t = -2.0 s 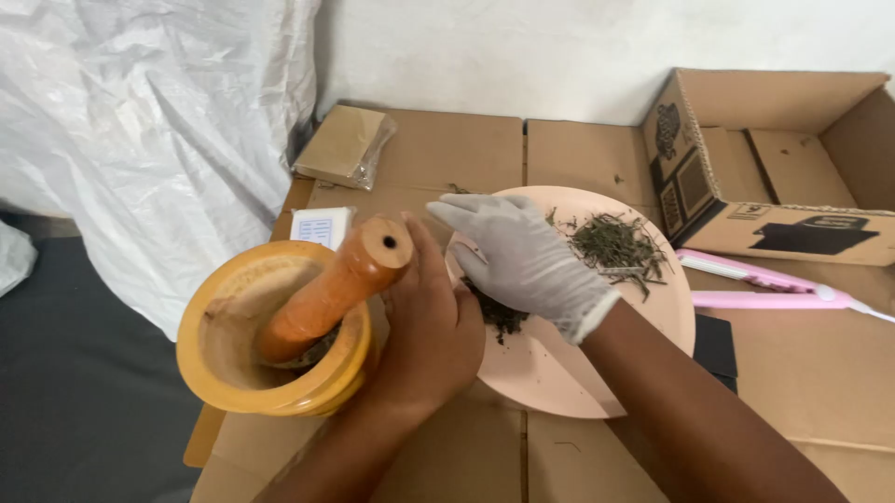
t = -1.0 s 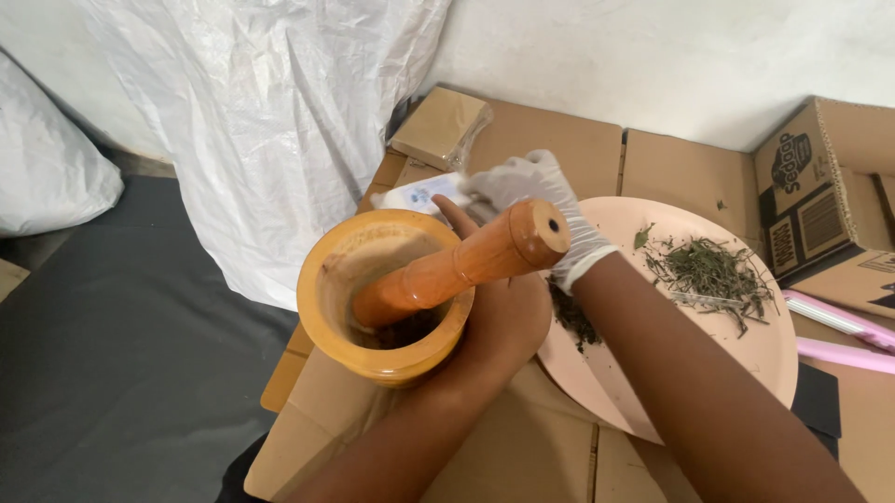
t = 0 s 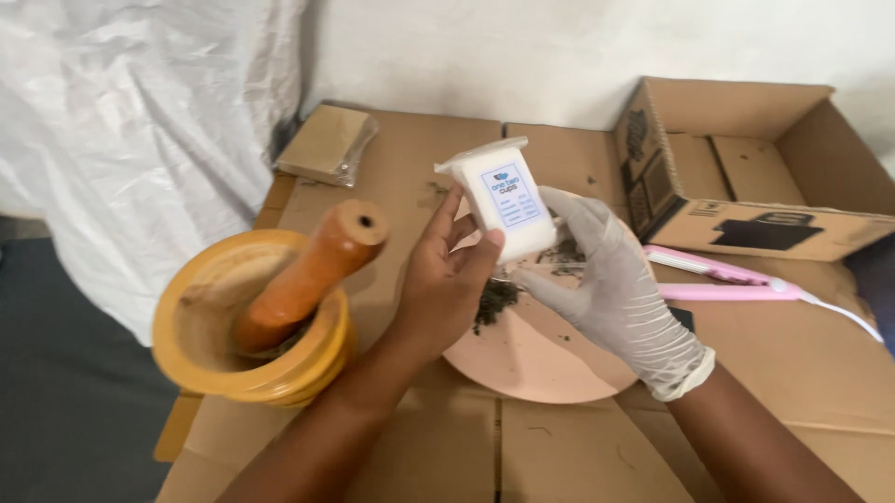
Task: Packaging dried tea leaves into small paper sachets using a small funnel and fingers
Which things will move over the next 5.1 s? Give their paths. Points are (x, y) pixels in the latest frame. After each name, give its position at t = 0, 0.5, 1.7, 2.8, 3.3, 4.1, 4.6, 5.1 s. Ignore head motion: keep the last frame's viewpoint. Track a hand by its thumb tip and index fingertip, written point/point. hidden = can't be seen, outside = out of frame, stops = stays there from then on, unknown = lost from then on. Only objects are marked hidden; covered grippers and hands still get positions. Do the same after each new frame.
plastic pack of white tea sachets with blue label: (502, 200) (507, 207) (511, 175) (494, 208) (500, 209) (502, 214) (480, 214) (485, 214)
left hand: (496, 236)/(455, 185) (483, 261)/(448, 179) (504, 256)/(504, 232) (473, 244)/(469, 221) (496, 259)/(491, 261) (499, 255)/(503, 243) (503, 259)/(498, 253) (498, 255)/(493, 257)
right hand: (516, 273)/(531, 196) (524, 254)/(527, 221) (528, 220)/(522, 235) (501, 252)/(495, 235) (503, 251)/(505, 237) (510, 243)/(507, 244) (509, 245)/(510, 248) (510, 249)/(511, 262)

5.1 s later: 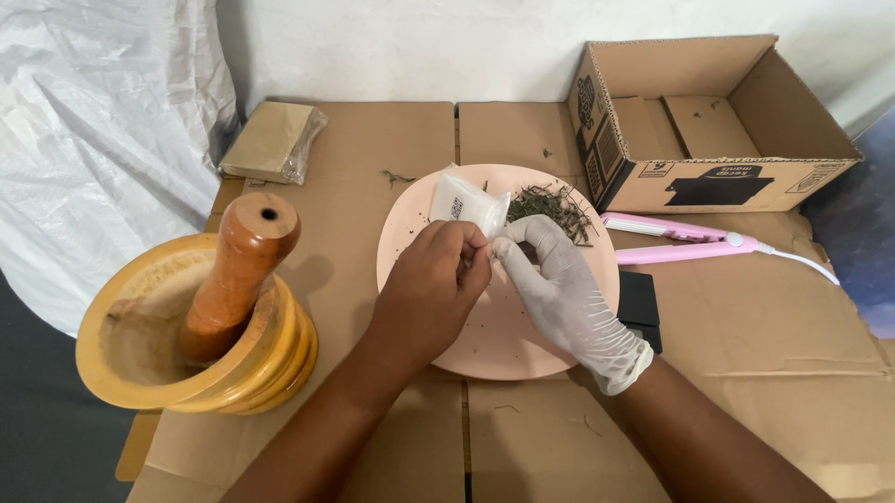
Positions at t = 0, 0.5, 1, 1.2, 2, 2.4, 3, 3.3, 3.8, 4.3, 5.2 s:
plastic pack of white tea sachets with blue label: (467, 204) (464, 203) (472, 208) (475, 208) (471, 209) (482, 208) (482, 211) (482, 211) (479, 212) (477, 218) (482, 249)
left hand: (483, 246)/(478, 248) (475, 249)/(476, 248) (482, 252)/(481, 255) (479, 253)/(480, 261) (480, 252)/(477, 256) (475, 247)/(476, 259) (474, 248)/(476, 256) (486, 243)/(485, 227) (491, 247)/(485, 241) (463, 228)/(456, 226) (497, 302)/(477, 178)
right hand: (497, 239)/(498, 253) (485, 250)/(495, 252) (498, 244)/(503, 265) (503, 242)/(506, 265) (496, 244)/(505, 265) (505, 243)/(511, 259) (502, 242)/(508, 260) (501, 239)/(505, 253) (506, 247)/(507, 264) (511, 240)/(511, 250) (522, 223)/(525, 236)

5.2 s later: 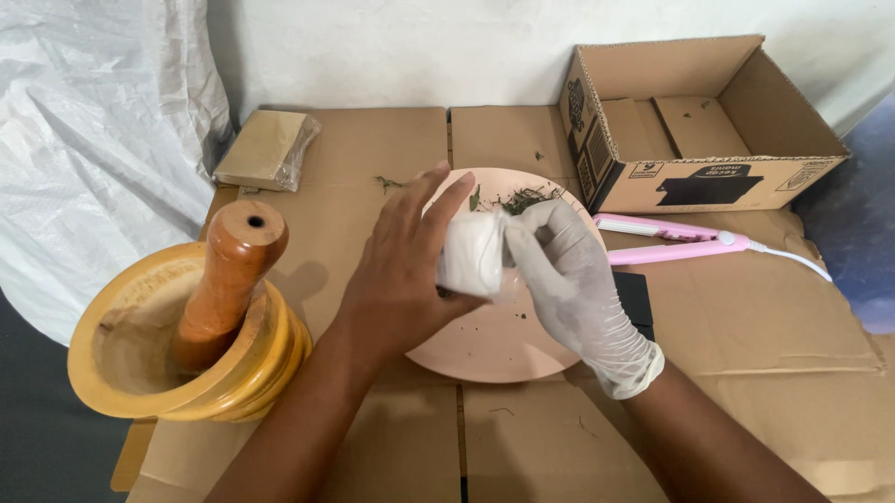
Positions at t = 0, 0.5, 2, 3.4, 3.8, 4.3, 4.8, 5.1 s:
plastic pack of white tea sachets with blue label: (473, 253) (454, 243) (454, 247) (457, 251) (453, 249) (429, 233) (474, 256) (473, 253)
single white drawstring tea sachet: hidden hidden hidden hidden hidden (509, 224) (508, 216) (490, 199)
left hand: (490, 305)/(466, 183) (456, 261)/(455, 200) (456, 243)/(451, 208) (457, 260)/(446, 212) (452, 253)/(445, 207) (437, 250)/(415, 193) (496, 324)/(470, 222) (482, 298)/(460, 215)
right hand: (512, 226)/(515, 239) (479, 255)/(485, 239) (498, 245)/(494, 235) (506, 242)/(496, 244) (486, 255)/(485, 247) (550, 213)/(542, 198) (518, 228)/(509, 203) (521, 221)/(502, 198)

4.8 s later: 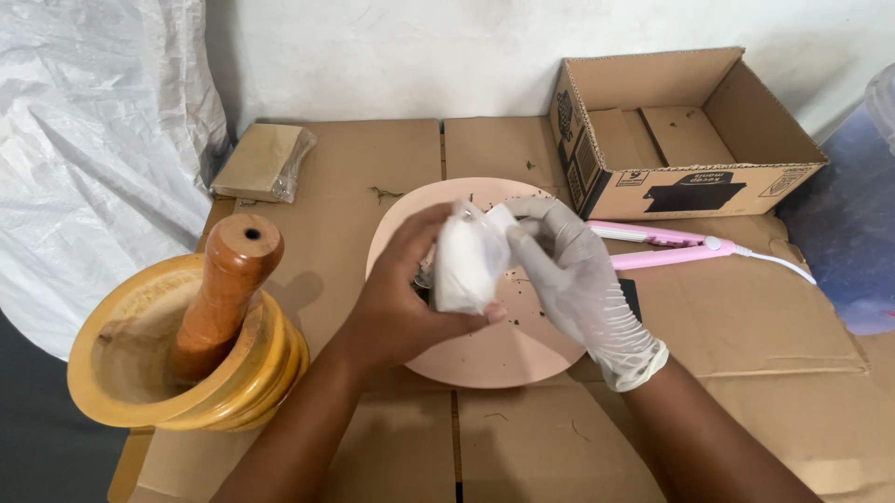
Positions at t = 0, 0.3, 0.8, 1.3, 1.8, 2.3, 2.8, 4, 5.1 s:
plastic pack of white tea sachets with blue label: (467, 261) (467, 259) (461, 243) (453, 134) (467, 134) stops
single white drawstring tea sachet: (501, 222) (483, 207) (450, 177) (418, 203) (432, 201) (454, 207) (472, 240) (492, 221) (471, 256)
left hand: (490, 328)/(464, 228) (477, 302)/(454, 222) (475, 274)/(432, 194) (418, 228)/(410, 205) (430, 235)/(425, 187) (431, 226)/(436, 193) (450, 232)/(431, 230) (493, 265)/(484, 230) (475, 266)/(471, 219)
right hand: (510, 234)/(502, 210) (513, 227)/(494, 205) (474, 261)/(477, 235) (462, 156)/(468, 154) (462, 173)/(462, 168) (472, 193)/(449, 160) (492, 232)/(487, 220) (472, 244)/(476, 233) (493, 246)/(495, 240)

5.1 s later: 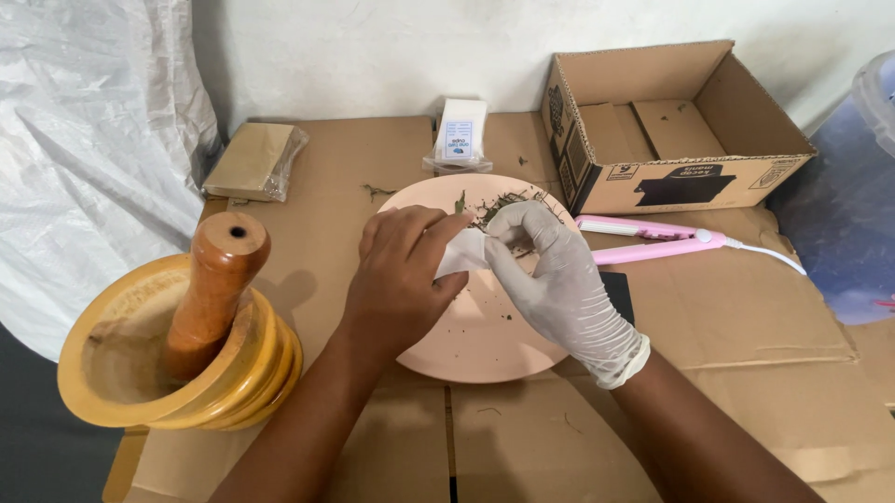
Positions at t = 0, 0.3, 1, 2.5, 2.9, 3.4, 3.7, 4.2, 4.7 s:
single white drawstring tea sachet: (463, 253) (453, 241) (454, 250) (472, 245) (475, 232) (460, 248) (465, 251) (472, 259) (488, 272)
left hand: (468, 263)/(463, 216) (453, 248)/(447, 207) (459, 249)/(459, 205) (469, 254)/(491, 217) (464, 232)/(479, 215) (460, 230)/(478, 220) (462, 235)/(481, 224) (477, 251)/(495, 238) (485, 264)/(508, 251)
right hand: (485, 242)/(487, 236) (469, 249)/(474, 235) (486, 240)/(482, 238) (476, 264)/(472, 246) (475, 257)/(469, 229) (490, 253)/(476, 256) (472, 257)/(462, 252) (467, 285)/(453, 273) (491, 290)/(471, 285)

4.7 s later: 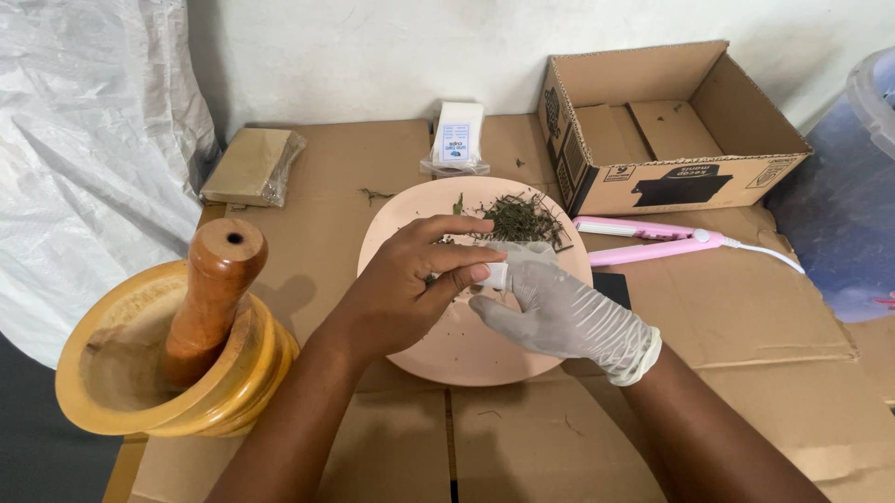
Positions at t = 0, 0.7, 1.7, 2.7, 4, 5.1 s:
single white drawstring tea sachet: (485, 274) (479, 251) (445, 244) (409, 240) (381, 230) (406, 251)
small clear plastic spoon: hidden hidden hidden (498, 256) (455, 268) (506, 235)
left hand: (482, 265)/(505, 252) (461, 276)/(492, 211) (451, 262)/(453, 205) (429, 253)/(418, 196) (407, 224)/(387, 189) (429, 258)/(397, 204)
right hand: (489, 292)/(469, 286) (481, 270)/(428, 245) (471, 281)/(443, 242) (513, 268)/(518, 256) (502, 268)/(487, 266) (532, 212)/(530, 210)

